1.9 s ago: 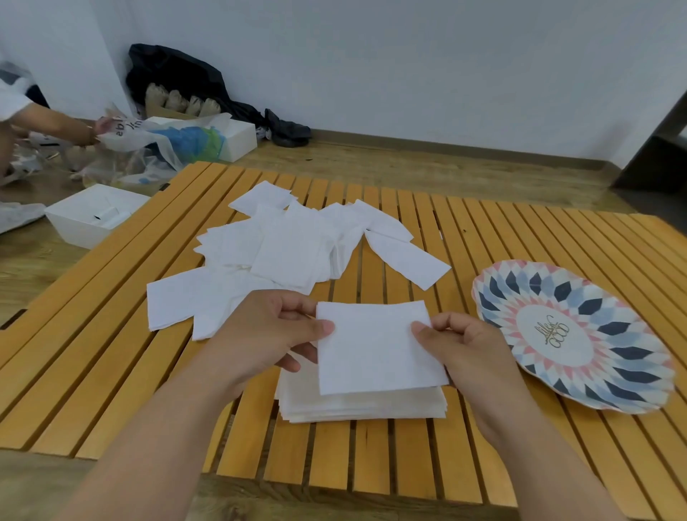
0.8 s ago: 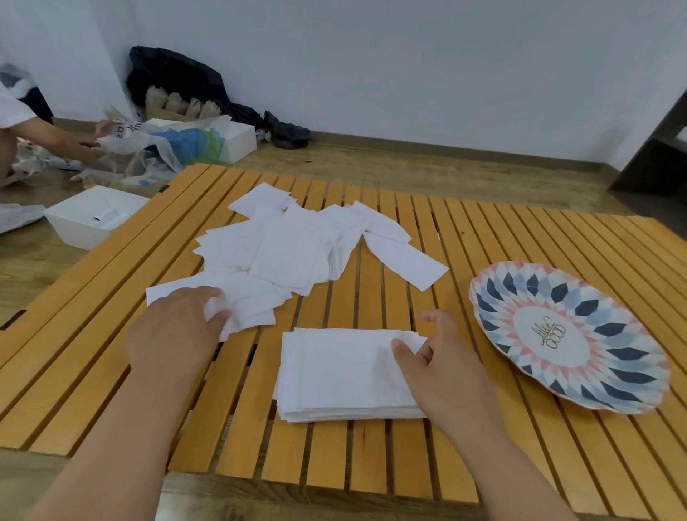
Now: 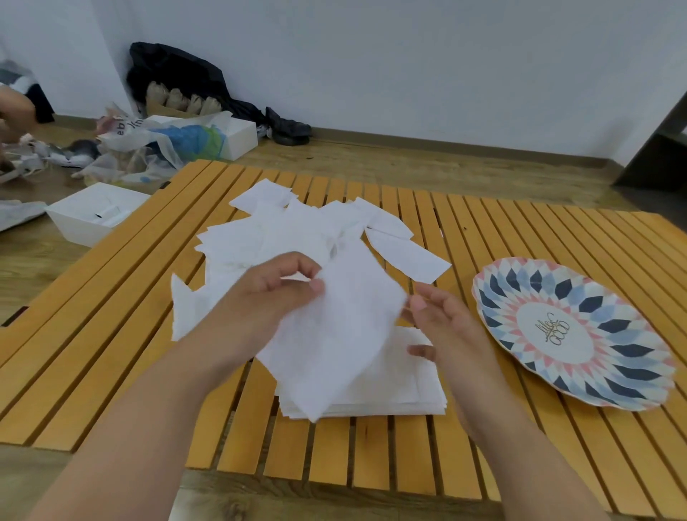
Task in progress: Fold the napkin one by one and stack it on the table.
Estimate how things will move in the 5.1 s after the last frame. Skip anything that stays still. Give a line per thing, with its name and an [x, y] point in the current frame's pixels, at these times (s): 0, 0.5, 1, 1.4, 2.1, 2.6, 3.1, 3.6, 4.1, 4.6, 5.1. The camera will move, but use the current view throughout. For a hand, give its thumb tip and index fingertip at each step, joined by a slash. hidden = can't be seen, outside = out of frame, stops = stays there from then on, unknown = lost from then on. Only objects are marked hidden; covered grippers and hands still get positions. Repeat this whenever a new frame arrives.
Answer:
white napkin: [333, 328] [365, 343] [350, 363] [361, 366] [361, 366] hidden hidden hidden hidden hidden hidden
white napkin: [191, 306] [191, 306] [191, 306] [211, 317] [293, 331] [350, 345] [352, 365] [358, 366] [358, 366] [358, 366] hidden
white napkin: hidden hidden hidden [239, 291] [239, 291] [239, 291] [239, 291] [244, 286] [286, 232] [374, 307] [355, 362]
left hand: [322, 283]/[327, 296] [321, 323]/[321, 295] [281, 332]/[272, 310] [228, 318]/[213, 307] [293, 276]/[273, 300] [323, 328]/[317, 303] [287, 339]/[282, 314] [248, 299]/[247, 302] [246, 206]/[275, 203] [308, 279]/[318, 287] [294, 345]/[287, 355]
right hand: [411, 300]/[410, 280] [414, 322]/[412, 320] [399, 336]/[413, 335] [407, 329]/[420, 312] [390, 311]/[400, 287] [405, 332]/[400, 339] [403, 354]/[422, 376] [417, 323]/[437, 355] [404, 308]/[403, 297] [426, 316]/[418, 305] [402, 363]/[423, 379]

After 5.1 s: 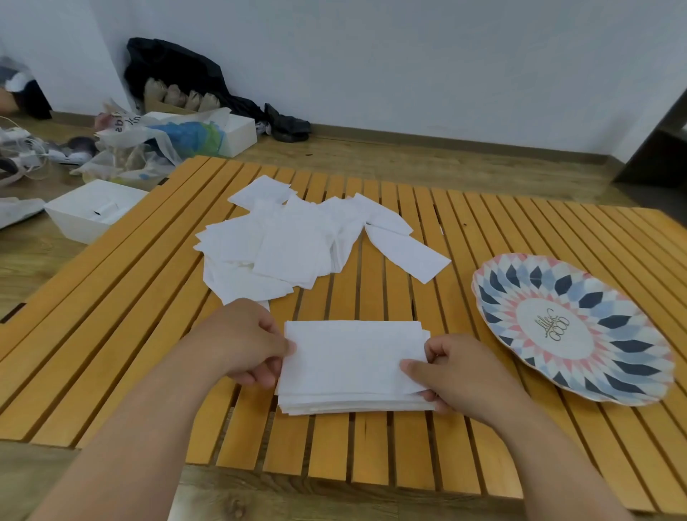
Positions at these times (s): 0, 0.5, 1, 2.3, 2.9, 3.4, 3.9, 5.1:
white napkin: [249, 283] [249, 283] [251, 271] [360, 348] [360, 353] [360, 353] [360, 353] hidden
white napkin: hidden hidden [261, 296] [261, 296] [261, 292] [257, 269] [368, 286] [350, 352]
white napkin: hidden hidden [214, 291] [214, 291] [214, 291] [214, 291] [214, 291] [239, 302]
left hand: [293, 341]/[287, 351] [253, 302]/[258, 297] [229, 267]/[223, 232] [309, 330]/[302, 335] [261, 310]/[274, 306] [242, 254]/[253, 243] [311, 245]/[322, 229] [262, 328]/[238, 303]
right hand: [401, 359]/[423, 375] [425, 341]/[443, 370] [433, 328]/[440, 348] [406, 338]/[402, 333] [407, 332]/[424, 308] [419, 314]/[436, 292] [410, 300]/[378, 283] [400, 331]/[416, 310]

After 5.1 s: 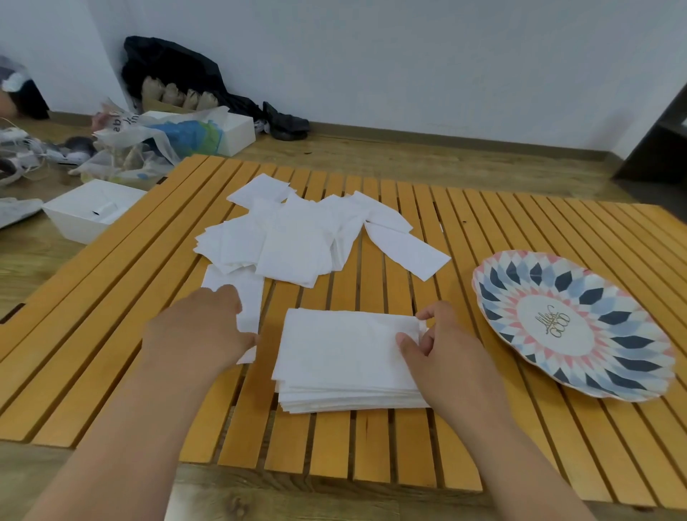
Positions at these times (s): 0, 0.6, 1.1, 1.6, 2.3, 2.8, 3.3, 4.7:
white napkin: [239, 301] [250, 300] [340, 314] [367, 321] [359, 349] [359, 349] [359, 349] hidden
white napkin: [292, 244] [292, 244] [292, 244] [292, 244] [292, 244] [292, 246] [266, 232] [350, 349]
left hand: [262, 327]/[238, 301] [245, 314]/[240, 320] [328, 288]/[309, 299] [318, 304]/[318, 301] [269, 280]/[262, 276] [270, 265]/[252, 282] [234, 244]/[228, 262] [270, 264]/[257, 250]
right hand: [401, 328]/[416, 307] [405, 312]/[420, 289] [399, 309]/[381, 304] [421, 322]/[412, 316] [417, 318]/[453, 366] [419, 310]/[444, 354] [428, 296]/[433, 325] [386, 322]/[393, 295]

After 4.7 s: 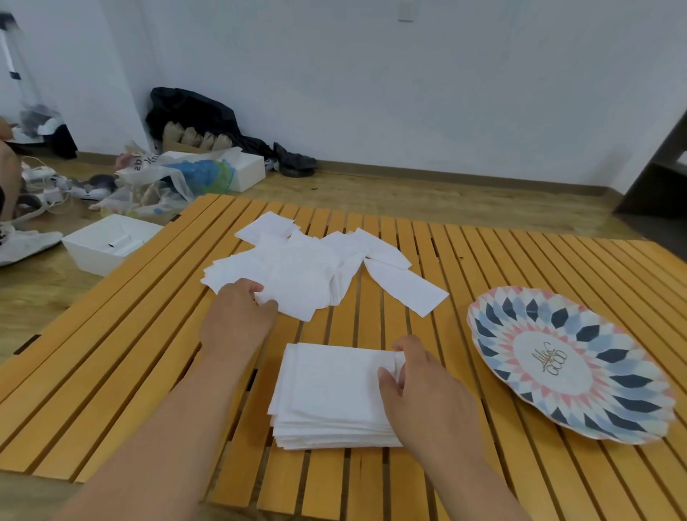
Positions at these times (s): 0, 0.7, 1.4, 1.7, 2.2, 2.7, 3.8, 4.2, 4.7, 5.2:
white napkin: [295, 281] [300, 254] [363, 334] [358, 335] [352, 375] [330, 386] hidden hidden hidden hidden
white napkin: hidden hidden [396, 391] [426, 381] [490, 342] [412, 345] [349, 385] stops
white napkin: hidden [302, 275] [302, 275] [302, 275] [302, 275] [302, 275] [302, 275] [303, 276] [323, 265] [359, 372]
left hand: [272, 299]/[260, 285] [258, 231]/[252, 228] [300, 305]/[324, 303] [283, 310]/[301, 305] [302, 330]/[303, 336] [304, 348]/[305, 343] [288, 334]/[279, 315] [290, 287]/[268, 297] [300, 259]/[299, 263] [327, 336]/[323, 329]
right hand: [380, 357]/[387, 331] [387, 352]/[397, 322] [422, 316]/[386, 313] [450, 323]/[420, 318] [530, 298]/[505, 292] [463, 301]/[423, 292] [401, 351]/[418, 329] [418, 333]/[435, 312] [418, 319]/[428, 304] [384, 349]/[393, 327]

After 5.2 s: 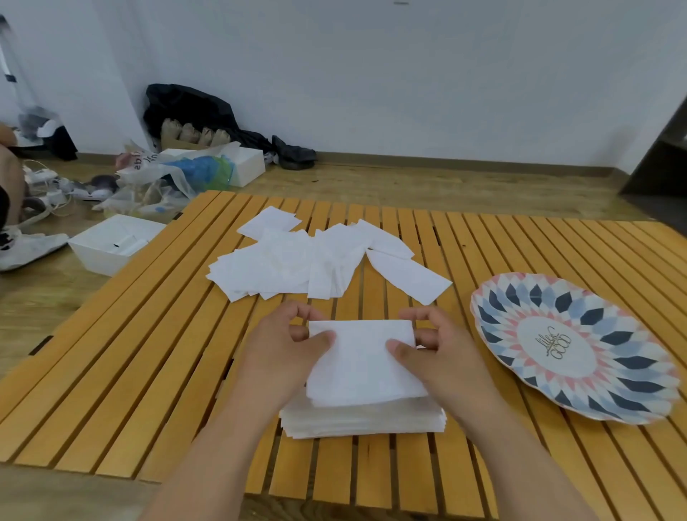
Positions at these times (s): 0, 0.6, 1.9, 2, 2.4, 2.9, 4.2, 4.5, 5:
white napkin: [363, 362] [358, 376] hidden hidden hidden hidden hidden hidden hidden
white napkin: [334, 263] [337, 263] [361, 357] [364, 357] [364, 361] [343, 361] [362, 350] [364, 353] [365, 378]
left hand: [330, 328]/[326, 321] [333, 282]/[323, 270] [290, 289]/[316, 291] [293, 283]/[326, 306] [328, 338]/[308, 279] [318, 331]/[301, 251] [300, 326]/[316, 286] [293, 310]/[305, 295] [296, 348]/[317, 346]
right hand: [387, 339]/[396, 317] [383, 343]/[397, 309] [397, 327]/[391, 297] [399, 326]/[398, 288] [396, 342]/[403, 289] [408, 371]/[387, 302] [419, 326]/[432, 277] [433, 325]/[423, 311] [432, 354]/[421, 355]

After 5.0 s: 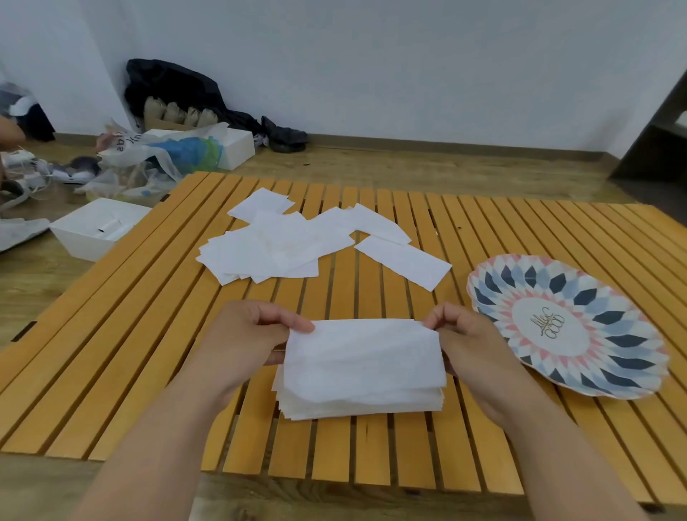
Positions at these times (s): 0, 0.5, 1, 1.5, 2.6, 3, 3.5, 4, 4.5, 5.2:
white napkin: [364, 360] [356, 356] [356, 354] [355, 357] [347, 358] [347, 358] [347, 358] [347, 358] [347, 358] hidden
white napkin: [309, 241] [309, 241] [309, 241] [309, 241] [309, 241] [303, 240] [302, 219] [306, 188] [347, 317] [361, 355]
left hand: [293, 330]/[314, 328] [310, 330]/[317, 310] [309, 341]/[314, 307] [315, 351]/[313, 308] [278, 266]/[285, 260] [274, 263]/[273, 260] [270, 204]/[269, 208] [257, 222]/[265, 232] [283, 284]/[296, 302] [303, 312]/[296, 298]
right hand: [430, 335]/[420, 336] [405, 311]/[417, 300] [406, 326]/[412, 314] [414, 327]/[413, 333] [410, 330]/[414, 338] [405, 326]/[406, 332] [407, 328]/[410, 336] [406, 329]/[426, 299] [393, 293]/[385, 279] [403, 345]/[398, 346]

